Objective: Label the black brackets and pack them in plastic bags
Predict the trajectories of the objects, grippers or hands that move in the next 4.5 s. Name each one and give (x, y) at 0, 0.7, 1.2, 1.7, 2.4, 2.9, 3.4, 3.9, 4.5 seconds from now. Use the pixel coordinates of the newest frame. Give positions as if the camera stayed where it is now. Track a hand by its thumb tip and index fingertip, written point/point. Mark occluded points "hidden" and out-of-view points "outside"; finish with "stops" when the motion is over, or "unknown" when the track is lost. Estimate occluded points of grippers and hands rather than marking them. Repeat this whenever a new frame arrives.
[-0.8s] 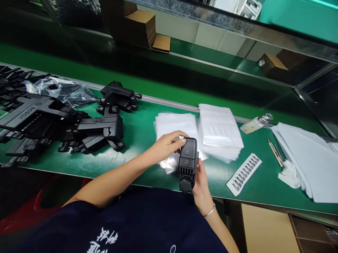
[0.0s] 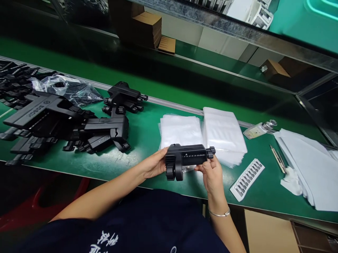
black plastic bracket: (186, 157) (172, 154) (183, 154) (191, 156) (185, 152) (184, 156) stops
white sheet of barcode labels: (247, 179) (252, 180) (256, 194) (241, 178) stops
small barcode label: hidden hidden hidden (235, 192) (244, 183) (186, 160) stops
left hand: (169, 145)/(178, 149) (174, 138)/(177, 139) (188, 144)/(185, 132) (236, 191)/(234, 189) (185, 147)/(188, 142) (178, 151)/(185, 146) (177, 151)/(185, 146) (177, 152)/(184, 147) (176, 159)/(183, 158)
right hand: (203, 161)/(203, 155) (247, 181)/(247, 181) (248, 209)/(249, 206) (239, 201)/(237, 195) (237, 190)/(240, 186) (191, 156)/(191, 162) stops

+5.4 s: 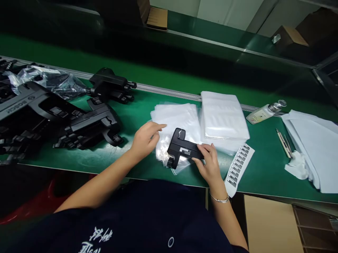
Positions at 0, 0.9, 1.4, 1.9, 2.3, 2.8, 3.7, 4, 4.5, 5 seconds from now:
black plastic bracket: (184, 148) (223, 153) (215, 161) (206, 169) (199, 174) (208, 181) (214, 184) (200, 181) (202, 182) (184, 173)
clear plastic bag: (177, 134) (174, 145) (173, 135) stops
small barcode label: (185, 151) hidden hidden hidden (203, 173) (217, 179) (224, 181) (209, 178) (210, 178) (188, 171)
left hand: (158, 133)/(168, 129) (159, 179)/(168, 179) (163, 162)/(161, 166) (170, 162)/(167, 165) (169, 158)/(167, 160) (167, 160)/(165, 162) (166, 162)/(164, 164) (167, 165)/(166, 164) (159, 160)/(161, 164) (161, 161)/(160, 166)
right hand: (194, 157)/(197, 143) (227, 165)/(215, 155) unknown

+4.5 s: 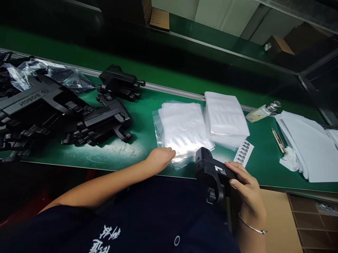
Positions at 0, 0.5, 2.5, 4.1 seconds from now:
black plastic bracket: (214, 174) (196, 165) (181, 173) outside
clear plastic bag: (184, 132) (186, 132) (196, 180) outside
small barcode label: (220, 170) (199, 164) (173, 167) hidden
left hand: (169, 156)/(170, 160) (173, 156)/(172, 160) (193, 164)/(204, 150) unknown
right hand: (229, 178)/(225, 165) (209, 170)/(205, 159) (184, 172)/(176, 170) outside

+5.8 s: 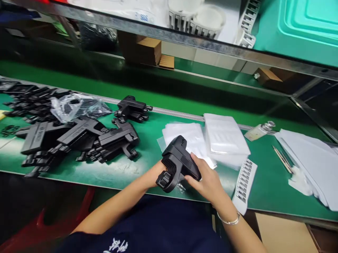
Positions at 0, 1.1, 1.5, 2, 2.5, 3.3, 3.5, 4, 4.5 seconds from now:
black plastic bracket: (178, 162) (204, 170) (198, 176) (195, 170) (193, 161) (189, 157) (189, 159) (186, 148) (209, 173)
left hand: (179, 170)/(183, 159) (193, 175)/(202, 158) (196, 164)/(194, 155) (193, 174)/(190, 156) (186, 158)/(182, 147) (180, 156)/(176, 145) (181, 157)/(177, 145) (172, 135)/(178, 139) (208, 170)/(209, 146)
right hand: (188, 174)/(191, 154) (224, 176)/(229, 168) (229, 193)/(224, 181) (225, 169)/(213, 165) (213, 164)/(209, 161) (208, 159)/(203, 158) (208, 159)/(204, 157) (197, 186)/(195, 171) (217, 180)/(211, 166)

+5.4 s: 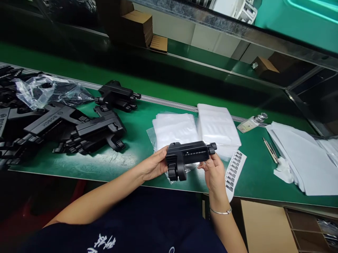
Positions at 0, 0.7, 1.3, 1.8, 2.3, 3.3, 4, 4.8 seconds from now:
black plastic bracket: (187, 155) (173, 156) (181, 152) (181, 152) (183, 152) (183, 160) (184, 160) (187, 160)
small barcode label: hidden hidden (231, 188) (231, 188) (228, 182) (186, 160) stops
left hand: (169, 152)/(179, 145) (170, 142)/(175, 144) (218, 180)/(219, 173) (228, 187)/(230, 186) (188, 149)/(191, 143) (177, 155)/(184, 147) (177, 155)/(184, 147) (180, 162)/(185, 163)
right hand: (207, 158)/(204, 153) (207, 174)/(209, 162) (235, 197)/(236, 195) (234, 196)/(232, 194) (234, 185)/(230, 186) (191, 157)/(192, 162) (191, 157)/(192, 162) (197, 165)/(196, 152)

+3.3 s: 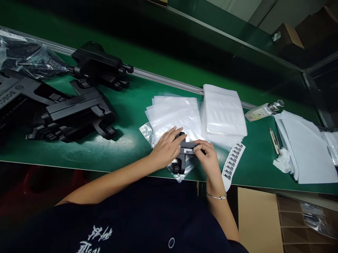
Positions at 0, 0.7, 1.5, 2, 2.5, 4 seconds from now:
black plastic bracket: (185, 149) (185, 149) (189, 149) (187, 149) (225, 144) hidden
left hand: (178, 145)/(186, 136) (178, 145)/(186, 136) (182, 153)/(187, 154) (178, 154)/(186, 155) (191, 173)/(197, 156) (170, 158)/(169, 161)
right hand: (194, 148)/(195, 154) (194, 148)/(195, 154) (200, 157)/(200, 143) (198, 157)/(198, 142) (235, 160)/(226, 150) unknown

